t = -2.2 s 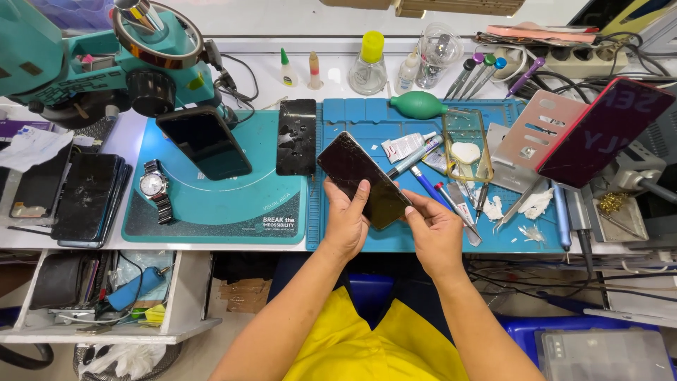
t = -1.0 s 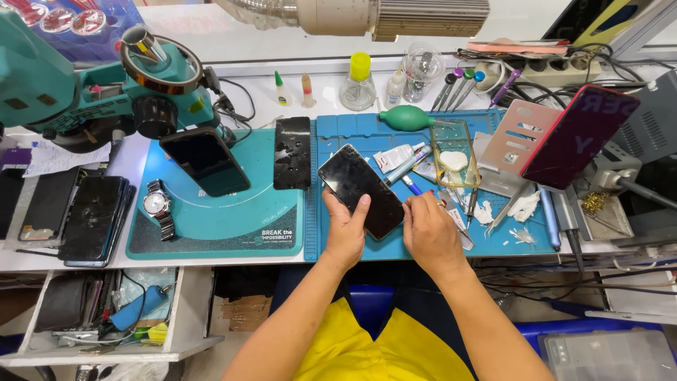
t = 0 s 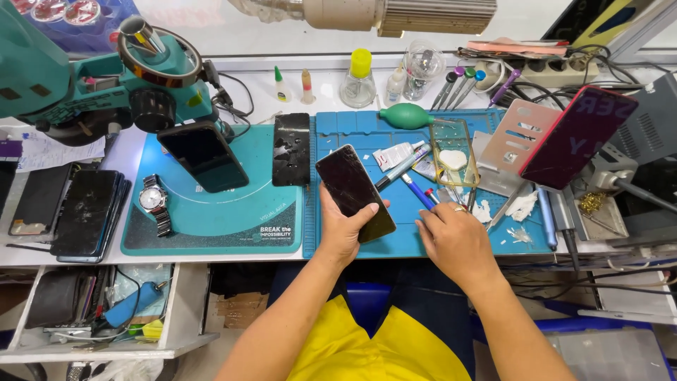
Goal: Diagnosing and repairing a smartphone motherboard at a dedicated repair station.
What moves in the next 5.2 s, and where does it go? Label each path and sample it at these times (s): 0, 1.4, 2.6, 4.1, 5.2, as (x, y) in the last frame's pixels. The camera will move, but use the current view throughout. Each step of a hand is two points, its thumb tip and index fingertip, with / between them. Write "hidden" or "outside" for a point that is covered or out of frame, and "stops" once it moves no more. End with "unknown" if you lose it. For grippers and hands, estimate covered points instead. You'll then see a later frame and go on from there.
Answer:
black smartphone with cracked screen: (354, 193) (362, 193) (367, 211) (377, 218) (375, 220)
left hand: (381, 208)/(343, 175) (372, 196)/(353, 174) (376, 194)/(361, 187) (377, 197)/(371, 180) (373, 197)/(367, 184)
right hand: (420, 221)/(423, 218) (438, 200)/(439, 203) (437, 201)/(440, 205) (409, 176)/(408, 175) (433, 200)/(436, 199)

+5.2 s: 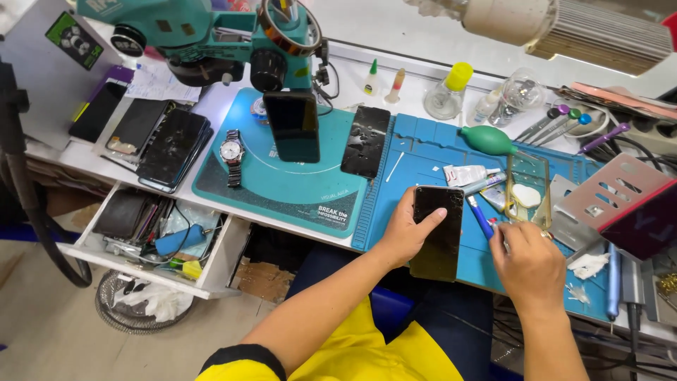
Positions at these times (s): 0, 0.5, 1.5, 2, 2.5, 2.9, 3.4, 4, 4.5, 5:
left hand: (442, 210)/(436, 195) (438, 202)/(432, 195) (450, 207)/(446, 197) (451, 212)/(450, 198) (455, 213)/(455, 199) (456, 220)/(459, 206) (449, 205)/(451, 190) (438, 202)/(436, 186) stops
right hand: (497, 230)/(501, 230) (489, 243)/(493, 247) (474, 203)/(469, 190) (468, 199)/(468, 193) (481, 205)/(477, 192) (480, 201)/(481, 205) (521, 214)/(545, 197) (594, 275)/(615, 265) (592, 295)/(581, 289) (594, 308)/(594, 289)

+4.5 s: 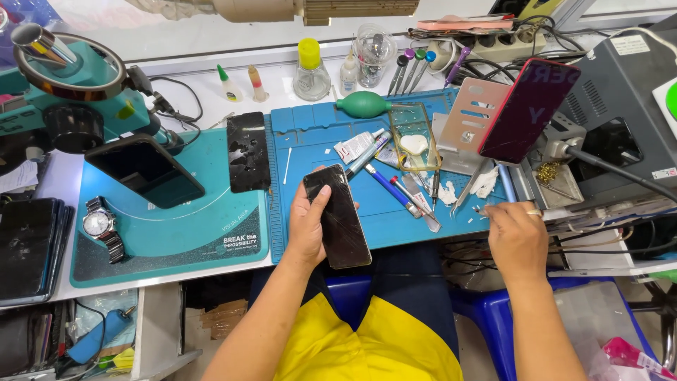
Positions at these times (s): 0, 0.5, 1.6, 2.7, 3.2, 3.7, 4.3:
black smartphone with cracked screen: (337, 216) (336, 217) (334, 213) (335, 181) (334, 184) (336, 187) (337, 190)
right hand: (497, 210)/(486, 208) (501, 220)/(497, 204) (493, 196)/(500, 205) (388, 189)/(382, 171) (389, 185)/(381, 174) (391, 186)/(383, 176) (393, 189)/(384, 181)

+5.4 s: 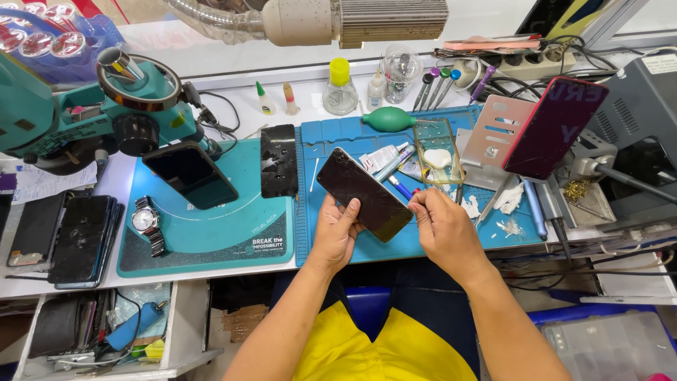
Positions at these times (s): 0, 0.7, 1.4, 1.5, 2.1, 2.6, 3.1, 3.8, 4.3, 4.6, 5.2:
black smartphone with cracked screen: (365, 195) (358, 191) (354, 196) (351, 198) (349, 199) (345, 197) (348, 199) (347, 199) (352, 200) (355, 202) (342, 205)
left hand: (357, 198)/(351, 182) (350, 193)/(343, 177) (356, 201)/(343, 180) (357, 202)/(343, 179) (359, 207)/(343, 178) (351, 204)/(337, 179) (354, 206)/(341, 179) (352, 203)/(341, 181) (358, 204)/(347, 181) (359, 206)/(349, 181) (350, 203)/(330, 174)
right hand: (413, 201)/(413, 212) (481, 202)/(482, 208) (506, 219)/(508, 222) (461, 217)/(462, 206) (397, 184)/(392, 173) (394, 185)/(389, 169) (398, 184)/(392, 173) (393, 185)/(393, 173) (398, 182)/(401, 185) (440, 168)/(439, 171) (516, 229)/(516, 227)

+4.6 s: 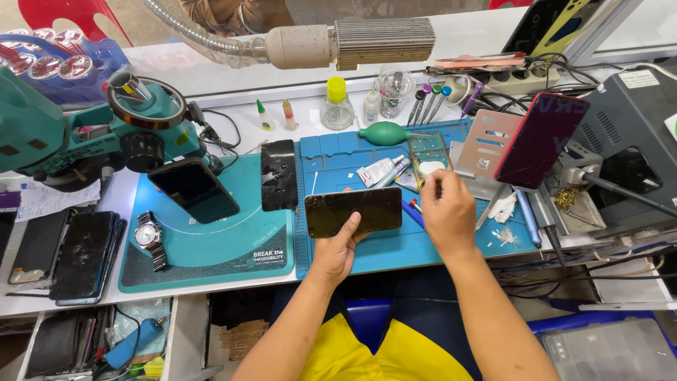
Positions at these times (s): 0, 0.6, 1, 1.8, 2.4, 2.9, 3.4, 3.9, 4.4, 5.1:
black smartphone with cracked screen: (353, 212) (341, 215) (338, 212) (332, 214) (334, 215) (336, 211) stops
left hand: (357, 216)/(346, 191) (348, 213)/(328, 185) (358, 215)/(341, 186) (348, 218)/(347, 200) (352, 219)/(351, 203) (354, 216)/(351, 200) (358, 217)/(352, 199) (358, 217)/(352, 197) (356, 220)/(344, 199) (353, 214)/(338, 186)
right hand: (434, 178)/(433, 181) (510, 236)/(510, 234) (498, 223)/(500, 223) (380, 210)/(372, 192) (382, 210)/(375, 196) (384, 205)/(382, 197) (396, 200)/(392, 204) (438, 194)/(436, 199) (503, 238)/(512, 237) (469, 223)/(463, 210)

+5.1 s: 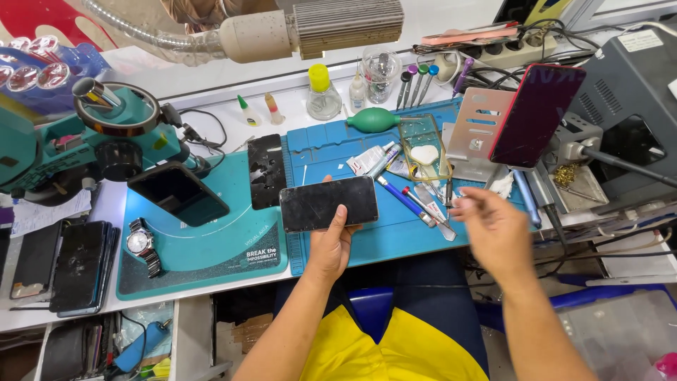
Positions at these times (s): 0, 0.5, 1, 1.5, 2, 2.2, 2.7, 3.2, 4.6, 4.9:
black smartphone with cracked screen: (329, 203) (362, 195) (390, 202) (394, 201) (394, 201) (395, 200) (391, 199) (396, 201) (393, 210) (383, 213)
left hand: (343, 206)/(327, 178) (396, 243)/(380, 206) (374, 222)/(376, 214) (391, 233)/(389, 218) (391, 232)/(389, 216) (391, 233)/(390, 217) (390, 230)/(389, 215) (391, 232)/(390, 217) (397, 212)/(395, 197) (385, 210)/(381, 196)
right hand: (464, 207)/(458, 193) (396, 173)/(398, 167) (406, 195)/(410, 177) (405, 172)/(407, 158) (402, 169)/(405, 158) (403, 168)/(405, 157) (401, 171)/(400, 152) (401, 170)/(402, 159) (459, 174)/(450, 178) (514, 195)/(522, 187)

